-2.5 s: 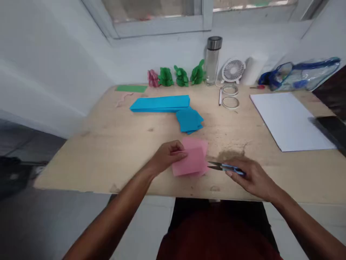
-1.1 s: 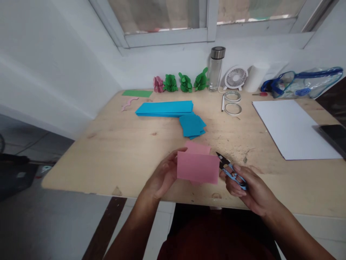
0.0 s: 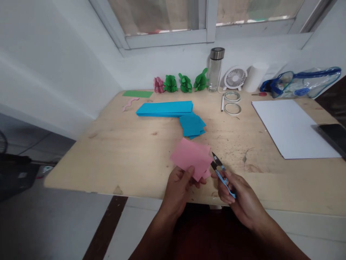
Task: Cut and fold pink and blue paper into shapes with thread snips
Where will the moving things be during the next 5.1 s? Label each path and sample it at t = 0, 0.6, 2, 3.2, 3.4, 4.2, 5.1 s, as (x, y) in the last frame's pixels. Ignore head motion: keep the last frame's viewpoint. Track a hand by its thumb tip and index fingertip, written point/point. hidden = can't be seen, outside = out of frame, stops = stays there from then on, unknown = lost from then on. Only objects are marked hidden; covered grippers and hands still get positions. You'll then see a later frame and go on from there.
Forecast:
blue-handled thread snips: (222, 176) (219, 174) (217, 172) (219, 172) (222, 173) (224, 157) (227, 153)
folded pink paper strip: (191, 159) (193, 154) (192, 154) (191, 156) (192, 156) (202, 159) (210, 156)
left hand: (197, 167)/(198, 170) (200, 169)/(196, 171) (197, 166)/(200, 167) (197, 168)/(198, 167) (195, 170)/(196, 169) (204, 175)/(194, 152) (202, 169)/(202, 153)
right hand: (225, 171)/(218, 182) (220, 171)/(210, 177) (217, 172)/(209, 178) (217, 172)/(214, 185) (228, 169)/(222, 178) (215, 163)/(220, 171) (223, 157)/(227, 168)

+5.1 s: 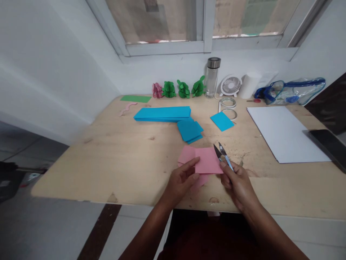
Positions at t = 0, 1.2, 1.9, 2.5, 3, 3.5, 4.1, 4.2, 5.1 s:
blue-handled thread snips: (224, 157) (226, 167) (222, 176) (216, 150) (213, 137) stops
folded pink paper strip: (208, 161) (197, 160) (194, 159) (195, 144) (194, 132) (197, 135) stops
left hand: (200, 174)/(200, 158) (190, 164)/(191, 155) (188, 164)/(191, 158) (195, 143)/(191, 140) (194, 134)/(184, 122) (198, 136)/(192, 126) (198, 136)/(194, 127) (198, 136)/(194, 127) (200, 139)/(198, 145)
right hand: (220, 162)/(224, 172) (224, 167)/(221, 178) (221, 175)/(215, 186) (214, 152)/(210, 161) (211, 140)/(212, 149) (212, 140)/(216, 153) (212, 140)/(214, 153) (212, 140)/(214, 153) (212, 142)/(215, 156)

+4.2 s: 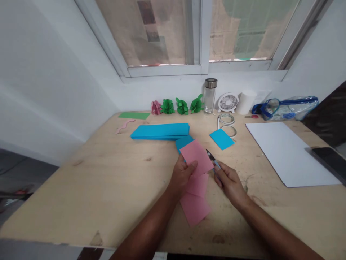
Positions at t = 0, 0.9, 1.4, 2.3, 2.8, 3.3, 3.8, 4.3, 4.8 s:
blue-handled thread snips: (214, 162) (214, 162) (216, 163) (221, 161) (224, 157) (225, 159) (226, 158) (223, 162) (217, 167)
folded pink paper strip: (197, 159) (196, 160) (198, 163) (201, 163) (208, 161) (209, 163) (211, 163) (199, 162) (197, 160)
left hand: (199, 161)/(194, 148) (200, 164)/(198, 169) (201, 167)/(203, 168) (200, 164)/(194, 150) (201, 173)/(201, 156) (202, 172)/(202, 158) (205, 174)/(204, 159) (193, 160)/(195, 158) (190, 162)/(190, 157)
right hand: (214, 165)/(216, 179) (214, 166)/(218, 182) (216, 166)/(220, 179) (214, 168)/(220, 175) (222, 162)/(229, 172) (224, 161)/(230, 174) (226, 160)/(231, 173) (224, 161)/(218, 168) (216, 165)/(212, 176)

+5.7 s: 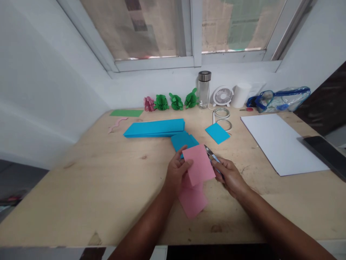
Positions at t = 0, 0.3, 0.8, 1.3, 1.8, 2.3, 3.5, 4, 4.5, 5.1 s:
blue-handled thread snips: (213, 158) (210, 161) (209, 162) (209, 162) (217, 155) (213, 157) (215, 178) (231, 182) (241, 189) (240, 190)
folded pink paper strip: (198, 165) (197, 168) (196, 168) (196, 169) (193, 167) (195, 166) (199, 181) (208, 181) stops
left hand: (194, 160)/(188, 148) (195, 159)/(198, 161) (195, 159)/(198, 161) (194, 160)/(196, 166) (192, 159)/(191, 171) (193, 159)/(193, 163) (202, 199)/(206, 200) (201, 193)/(203, 194) (204, 196)/(204, 195) (207, 194)/(205, 194)
right hand: (211, 160)/(216, 172) (208, 162)/(215, 174) (209, 162)/(216, 176) (208, 162)/(217, 178) (218, 155)/(216, 167) (209, 163)/(211, 169) (209, 185)/(217, 186) (225, 186)/(227, 190) (234, 193)/(240, 202) (235, 195)/(240, 205)

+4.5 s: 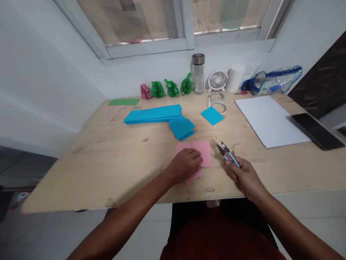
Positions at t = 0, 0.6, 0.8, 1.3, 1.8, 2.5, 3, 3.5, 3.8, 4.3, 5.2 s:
blue-handled thread snips: (229, 155) (228, 156) (228, 156) (221, 154) (217, 149) (215, 146) (235, 136) (225, 137) stops
folded pink paper strip: (202, 154) (202, 154) (202, 154) (202, 153) (203, 152) (204, 152) (204, 152) (202, 151) (196, 148) (197, 152) (206, 158)
left hand: (199, 166)/(199, 166) (201, 164)/(200, 165) (200, 160)/(201, 163) (193, 150)/(195, 152) (197, 157)/(200, 155) (197, 164)/(205, 152) (197, 164)/(205, 153) (200, 161)/(206, 159) (182, 147)/(185, 146) (184, 153)/(179, 144) (210, 164)/(210, 151)
right hand: (223, 160)/(228, 167) (224, 161)/(229, 169) (224, 161)/(229, 169) (220, 156)/(217, 160) (215, 150)/(218, 154) (213, 148)/(215, 151) (232, 135)/(233, 141) (228, 141)/(228, 137) (221, 146)/(219, 139) (207, 155)/(214, 164) (208, 150)/(211, 160)

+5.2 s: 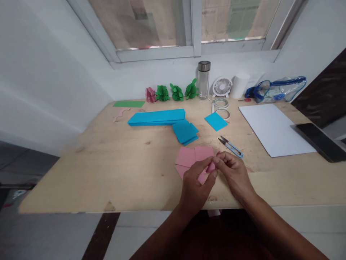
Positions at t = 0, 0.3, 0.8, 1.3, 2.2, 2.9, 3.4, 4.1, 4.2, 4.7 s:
folded pink paper strip: (210, 165) (210, 163) (210, 163) (210, 162) (203, 171) (202, 171) (205, 167) (193, 155) stops
left hand: (214, 172)/(214, 158) (213, 170)/(215, 159) (211, 166)/(209, 162) (209, 166)/(208, 165) (175, 172)/(170, 162) (180, 171)/(183, 160) (201, 166)/(206, 160) (191, 153)/(191, 154) (190, 154)/(190, 155) (190, 154)/(191, 152)
right hand: (213, 157)/(216, 168) (212, 160)/(214, 167) (212, 161)/(214, 167) (212, 163)/(214, 167) (228, 166)/(229, 155) (224, 165)/(224, 154) (224, 161)/(223, 148) (230, 148)/(232, 147) (231, 148)/(233, 148) (232, 148)/(235, 150)

